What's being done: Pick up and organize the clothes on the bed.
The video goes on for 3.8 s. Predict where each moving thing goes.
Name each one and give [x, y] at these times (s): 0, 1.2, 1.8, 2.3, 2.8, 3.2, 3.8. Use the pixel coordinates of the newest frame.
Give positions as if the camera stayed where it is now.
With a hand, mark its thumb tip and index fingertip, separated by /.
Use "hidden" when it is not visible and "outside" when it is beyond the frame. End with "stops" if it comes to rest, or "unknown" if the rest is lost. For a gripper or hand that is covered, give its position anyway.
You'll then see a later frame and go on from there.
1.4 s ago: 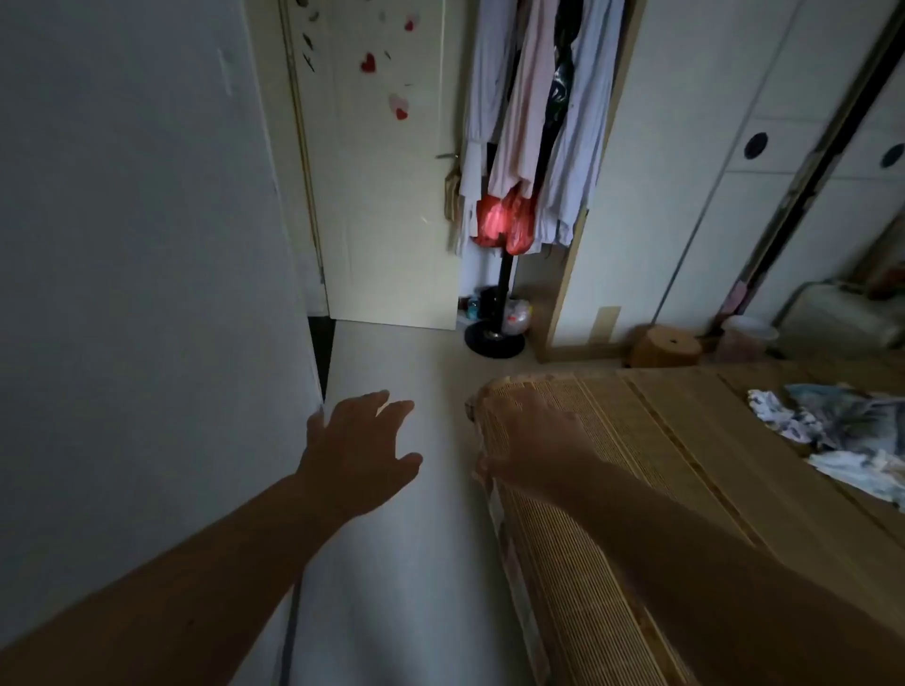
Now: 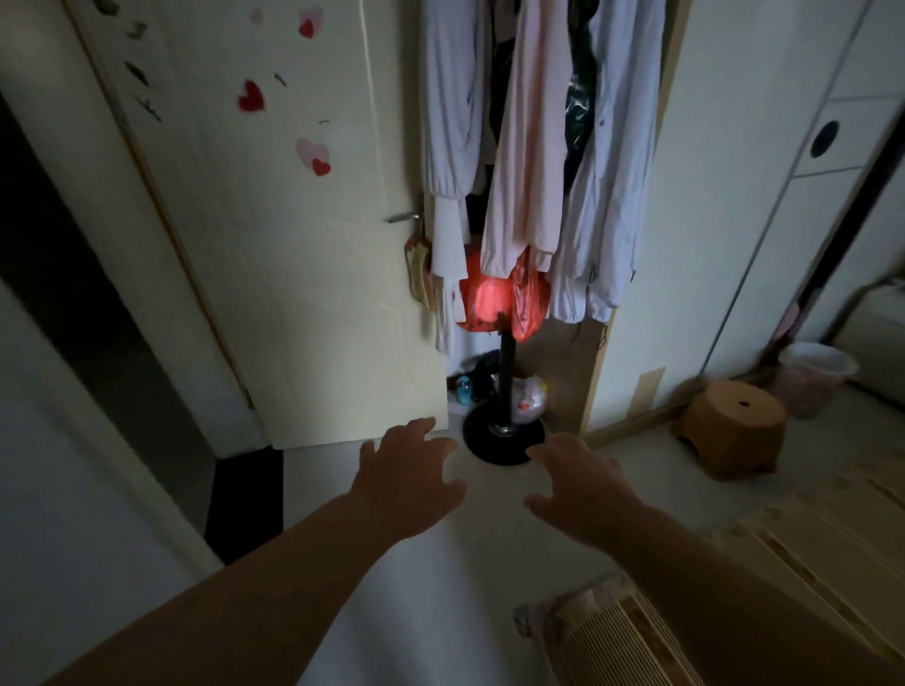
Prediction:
left hand: [468, 474]/[456, 429] [623, 322]/[633, 321] [795, 310]/[815, 308] [899, 290]/outside outside outside outside
right hand: [520, 496]/[525, 439] [653, 335]/[673, 328] [835, 327]/[850, 330] outside outside outside outside

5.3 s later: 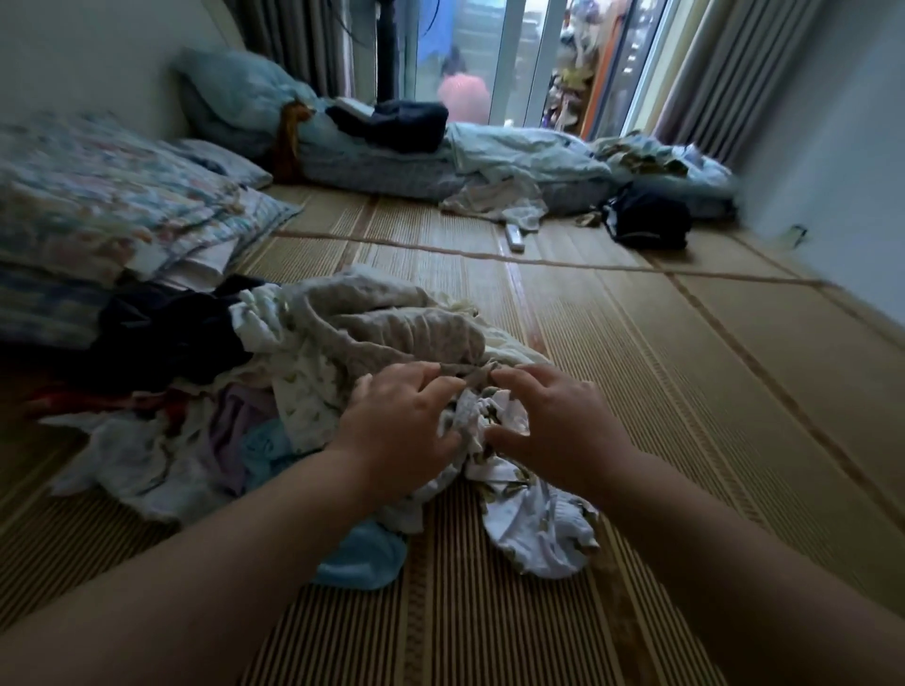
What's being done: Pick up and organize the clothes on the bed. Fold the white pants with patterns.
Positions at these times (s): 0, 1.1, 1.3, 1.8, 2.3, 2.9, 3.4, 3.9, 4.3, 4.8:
white pants with teddy bear print: [526, 498] [526, 498] [526, 498] [528, 452] [543, 477] [459, 584] [490, 575] [511, 579] [497, 458] [593, 392]
left hand: [471, 425]/[463, 374] [462, 594]/[461, 514] [459, 588]/[454, 512] [465, 579]/[456, 506] [601, 633]/[565, 477] [424, 462]/[510, 506] [438, 472]/[446, 470] [555, 469]/[543, 426] [355, 306]/[375, 330] [396, 0]/outside
right hand: [479, 427]/[487, 368] [501, 568]/[508, 494] [490, 541]/[509, 479] [566, 487]/[550, 502] [563, 375]/[538, 383] [444, 605]/[495, 430] [514, 512]/[488, 513] [547, 408]/[541, 416] [680, 389]/[689, 413] outside/[883, 9]

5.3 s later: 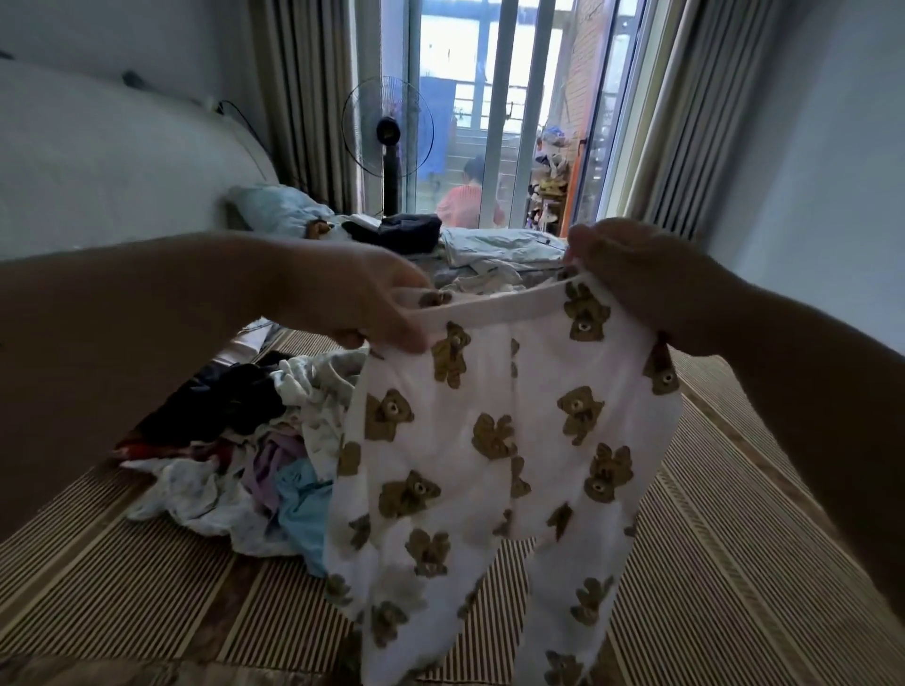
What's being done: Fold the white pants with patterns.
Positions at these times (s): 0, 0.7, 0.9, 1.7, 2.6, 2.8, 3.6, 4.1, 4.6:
white pants with teddy bear print: [495, 467] [483, 498] [500, 500] [500, 500] [607, 514] [529, 605] [523, 610] [521, 609] [521, 617]
left hand: [424, 354]/[426, 342] [461, 347]/[493, 339] [504, 331]/[506, 309] [543, 340]/[531, 353] [439, 423]/[446, 432] [376, 534]/[385, 548] [356, 554]/[361, 562] stops
right hand: [562, 225]/[562, 272] [521, 387]/[504, 366] [500, 378]/[510, 360] [523, 443]/[530, 437] [604, 437]/[604, 443] [546, 505]/[543, 492] [633, 562]/[656, 574] [672, 533]/[672, 549] [679, 635]/[701, 643]

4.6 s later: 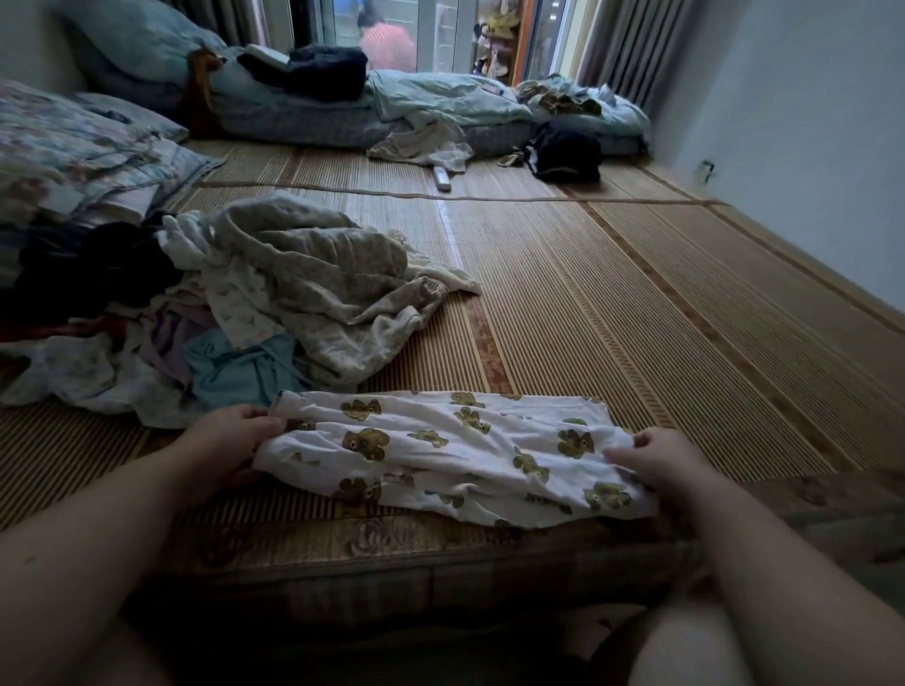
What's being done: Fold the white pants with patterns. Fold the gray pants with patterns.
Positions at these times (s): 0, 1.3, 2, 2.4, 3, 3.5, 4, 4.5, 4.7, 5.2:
white pants with teddy bear print: [460, 455] [465, 443] [419, 444] [432, 454] [414, 455] [609, 402] [653, 387] [676, 375] stops
gray patterned pants: [325, 280] [325, 280] [325, 280] [325, 280] [325, 280] [325, 280] [325, 280] [325, 280] [325, 280] [318, 255]
left hand: [283, 422]/[291, 425] [361, 423]/[361, 417] [360, 412]/[366, 415] [410, 446]/[390, 411] [388, 418]/[392, 370] [580, 398]/[584, 353] [641, 422]/[643, 378] [491, 371]/[501, 324] [357, 334]/[339, 292] [326, 330]/[307, 300]
right hand: [602, 455]/[620, 459] [524, 402]/[537, 386] [378, 405]/[386, 413] [425, 390]/[410, 386] [438, 395]/[423, 389] [647, 372]/[670, 345] [654, 386]/[648, 369] [586, 340]/[589, 316] [434, 344]/[426, 297] [391, 274]/[375, 286]

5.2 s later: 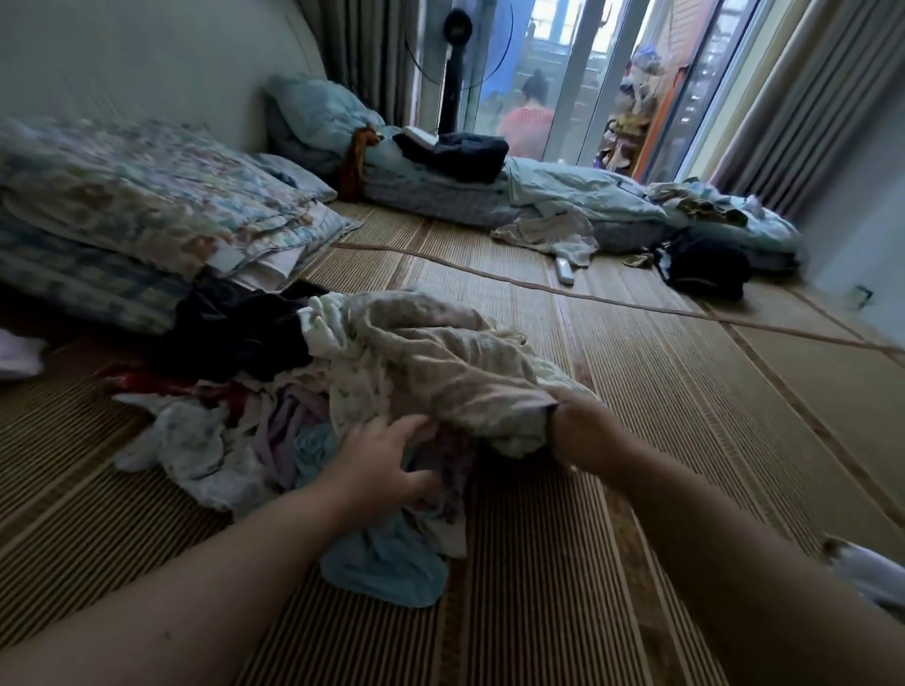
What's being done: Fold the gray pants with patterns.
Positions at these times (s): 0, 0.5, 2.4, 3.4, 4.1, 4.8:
gray patterned pants: [455, 371] [672, 348] [807, 466] [745, 533] [807, 489] [585, 635]
left hand: [453, 471]/[431, 415] [616, 466]/[612, 449] outside outside outside/[625, 36] [388, 523]/[380, 538]
right hand: [535, 412]/[515, 423] [848, 165]/[773, 161] unknown

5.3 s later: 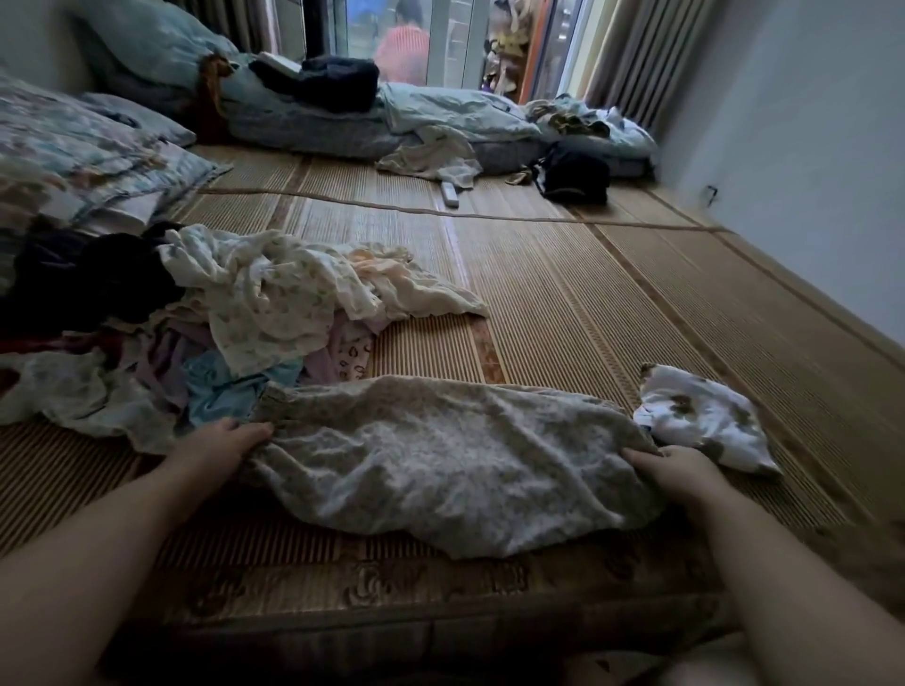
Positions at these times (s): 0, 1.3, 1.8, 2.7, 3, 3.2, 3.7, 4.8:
gray patterned pants: [452, 463] [435, 466] [426, 467] [431, 452] [425, 459] [433, 466] [431, 484] [423, 445]
left hand: [274, 424]/[267, 438] [273, 425]/[273, 435] [279, 426]/[273, 436] [378, 447]/[376, 446] [385, 409]/[389, 448] [390, 436]/[385, 441] [461, 473]/[429, 386] [388, 412]/[361, 425]
right hand: [618, 455]/[632, 469] [546, 383]/[559, 367] [525, 393]/[541, 373] [423, 414]/[427, 399] [384, 496]/[353, 461] [447, 412]/[429, 401] [434, 437]/[438, 388] [451, 405]/[461, 412]

